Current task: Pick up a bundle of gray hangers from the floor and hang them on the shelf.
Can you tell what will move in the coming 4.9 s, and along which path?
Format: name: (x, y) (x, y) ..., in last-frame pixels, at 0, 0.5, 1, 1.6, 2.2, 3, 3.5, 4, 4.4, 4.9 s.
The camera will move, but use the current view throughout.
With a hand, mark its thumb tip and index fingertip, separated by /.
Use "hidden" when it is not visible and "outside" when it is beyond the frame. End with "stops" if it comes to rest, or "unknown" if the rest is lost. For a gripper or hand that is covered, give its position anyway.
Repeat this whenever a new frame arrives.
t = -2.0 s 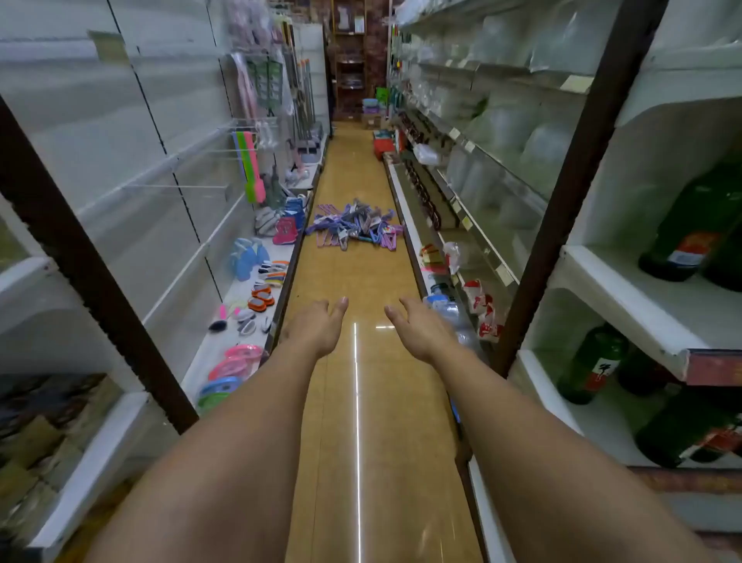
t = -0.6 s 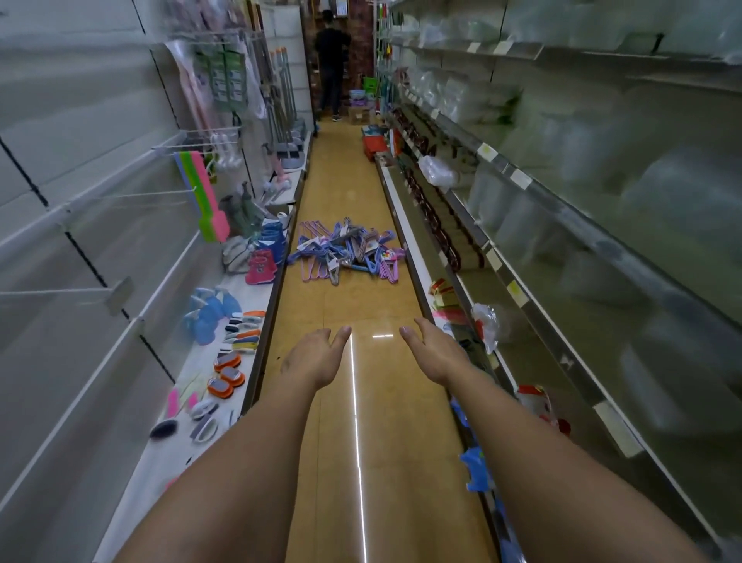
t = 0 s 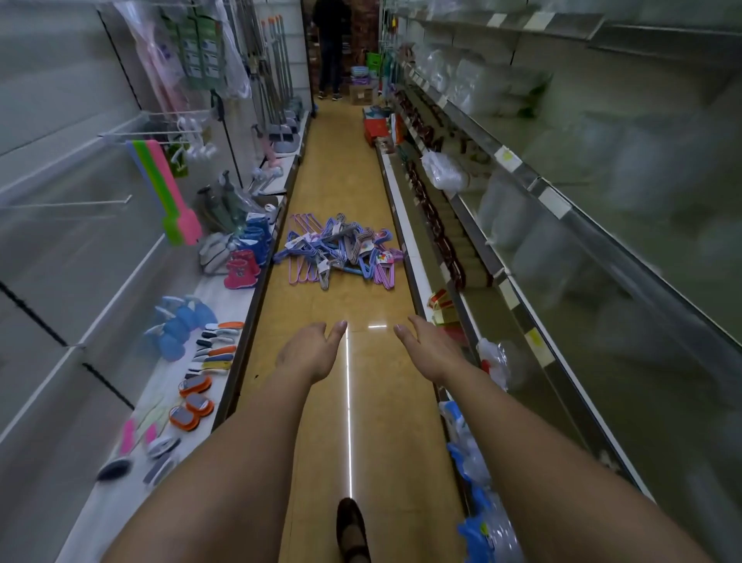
gray hanger bundle with white label: (323, 273) (323, 273) (323, 273) (323, 273) (323, 273) (323, 273) (323, 273) (324, 270) (333, 270) (337, 228)
left hand: (343, 320)/(323, 321) (324, 227)/(311, 234) (321, 199)/(311, 208) (330, 161)/(324, 173) (316, 148)/(310, 158) (316, 209)/(314, 215) (330, 253)/(331, 253) (335, 256)/(333, 254) (331, 254)/(332, 250) (335, 214)/(336, 214)
right hand: (395, 321)/(408, 309) (366, 219)/(378, 218) (354, 192)/(361, 195) (358, 159)/(363, 163) (341, 143)/(348, 147) (335, 199)/(341, 202) (338, 248)/(342, 251) (335, 255)/(343, 258) (331, 253)/(335, 253) (335, 214)/(336, 211)

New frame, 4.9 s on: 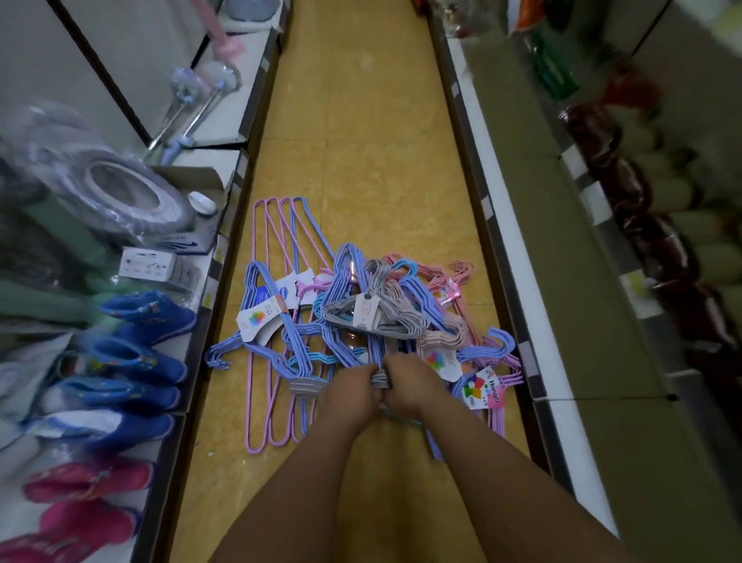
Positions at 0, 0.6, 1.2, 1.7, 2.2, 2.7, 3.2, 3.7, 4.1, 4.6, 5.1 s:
gray hanger bundle with white label: (377, 385) (329, 275) (159, 248) hidden hidden hidden hidden hidden hidden hidden hidden
left hand: (377, 385)/(380, 364) (220, 106)/(242, 123) outside unknown
right hand: (380, 390)/(384, 378) (384, 275)/(371, 223) (168, 72)/(146, 78) unknown

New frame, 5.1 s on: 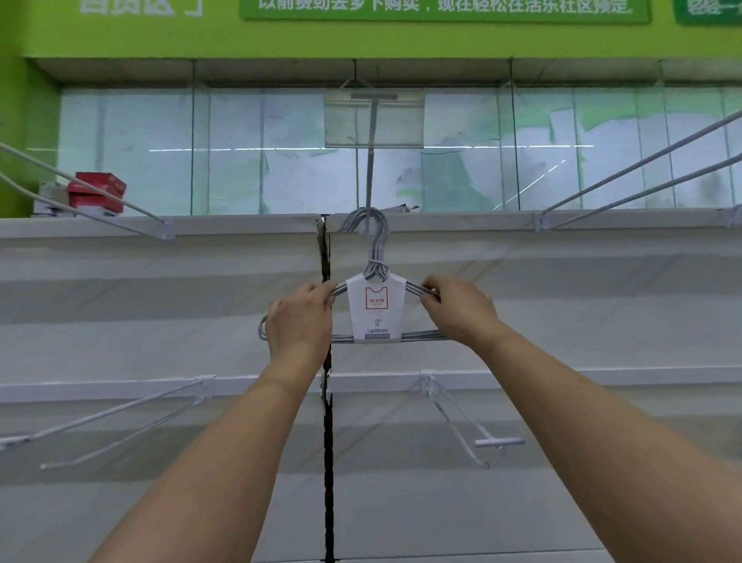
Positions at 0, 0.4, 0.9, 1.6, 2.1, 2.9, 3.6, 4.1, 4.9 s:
left hand: (326, 289)/(331, 277) (334, 293)/(337, 283) (337, 300)/(332, 281) (355, 441)/(350, 440) outside unknown
right hand: (428, 290)/(422, 292) (433, 290)/(432, 301) (433, 302)/(434, 292) (489, 439)/(490, 425) outside unknown

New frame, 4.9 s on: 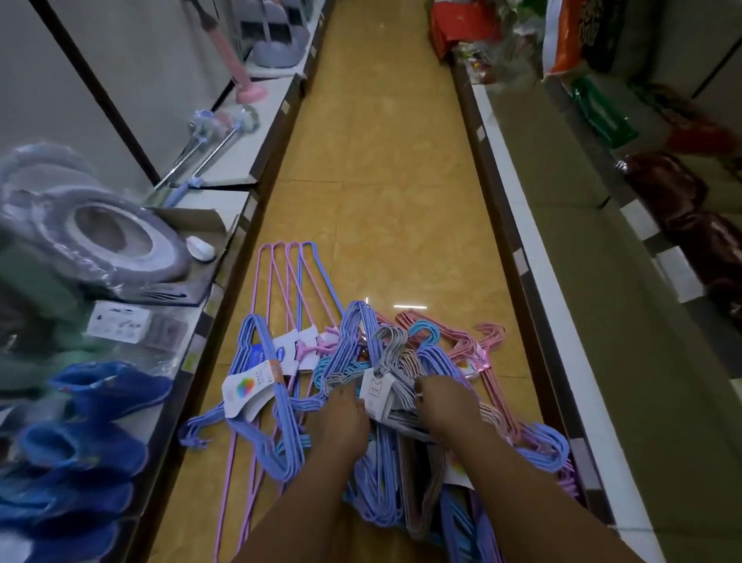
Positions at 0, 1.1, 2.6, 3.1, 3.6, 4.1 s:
gray hanger bundle with white label: (380, 395) (372, 385) outside hidden hidden hidden
left hand: (359, 394)/(352, 375) (347, 390)/(345, 360) unknown
right hand: (423, 394)/(421, 393) (393, 394)/(393, 376) unknown

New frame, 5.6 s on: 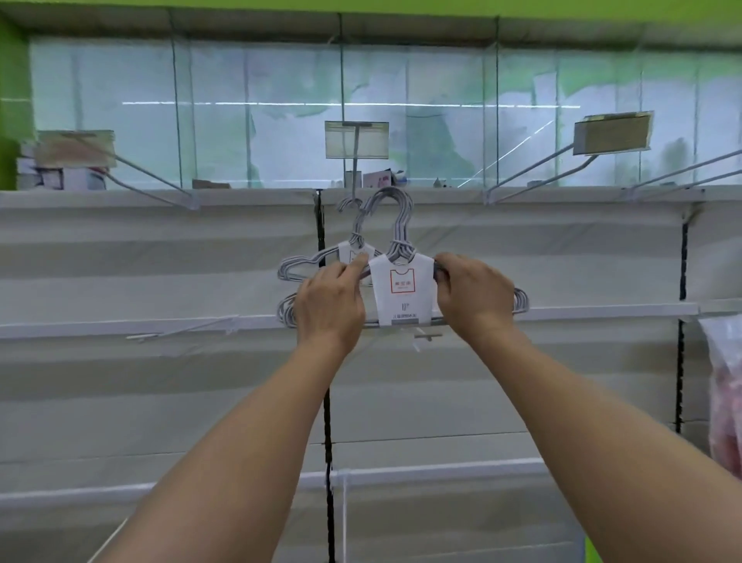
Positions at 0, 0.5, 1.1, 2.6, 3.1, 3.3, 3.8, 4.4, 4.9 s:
gray hanger bundle with white label: (402, 289) (393, 257) (361, 249) (360, 263) (357, 266) (357, 266) (357, 266) hidden hidden
left hand: (349, 275)/(360, 246) (348, 234)/(355, 218) (322, 231)/(329, 219) (345, 273)/(325, 245) (349, 300)/(331, 276) (355, 332)/(336, 313) (386, 441)/(365, 422) outside outside
right hand: (441, 261)/(440, 263) (427, 242)/(420, 243) (391, 234)/(387, 241) (405, 277)/(405, 251) (417, 301)/(417, 279) (436, 327)/(438, 314) (449, 444)/(452, 436) outside outside

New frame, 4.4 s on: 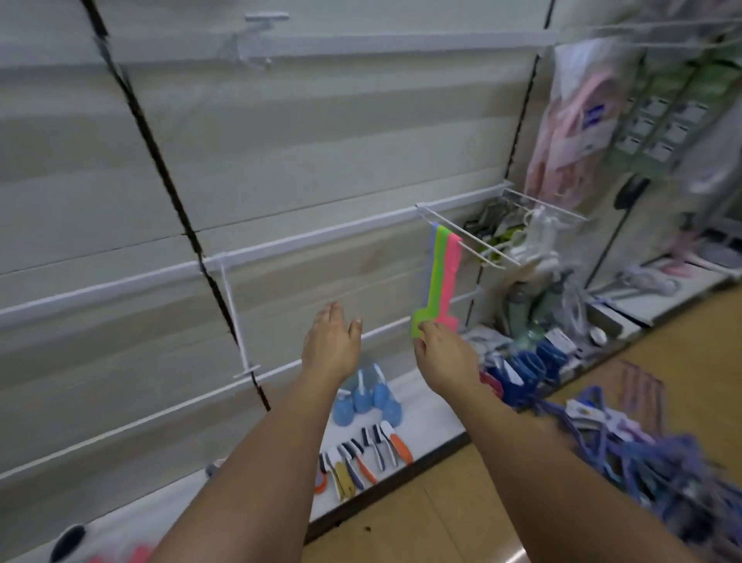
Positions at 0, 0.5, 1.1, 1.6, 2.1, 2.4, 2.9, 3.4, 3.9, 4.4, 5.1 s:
gray hanger bundle without label: hidden (692, 494) (692, 494) (692, 494) (692, 494) (692, 494) (690, 494) (678, 497) (683, 472) (722, 432) (726, 353)
left hand: (354, 315)/(333, 298) (504, 372)/(483, 349) outside outside outside/(737, 368) (739, 393)/(715, 383) (692, 450)/(681, 441) (676, 468)/(681, 463) (676, 453)/(688, 441) (722, 395)/(724, 395) (725, 310)/(730, 313)
right hand: (419, 332)/(421, 332) (569, 410)/(569, 408) outside outside outside outside (739, 479)/(741, 487) (705, 487)/(713, 494) (721, 466)/(724, 467) outside outside

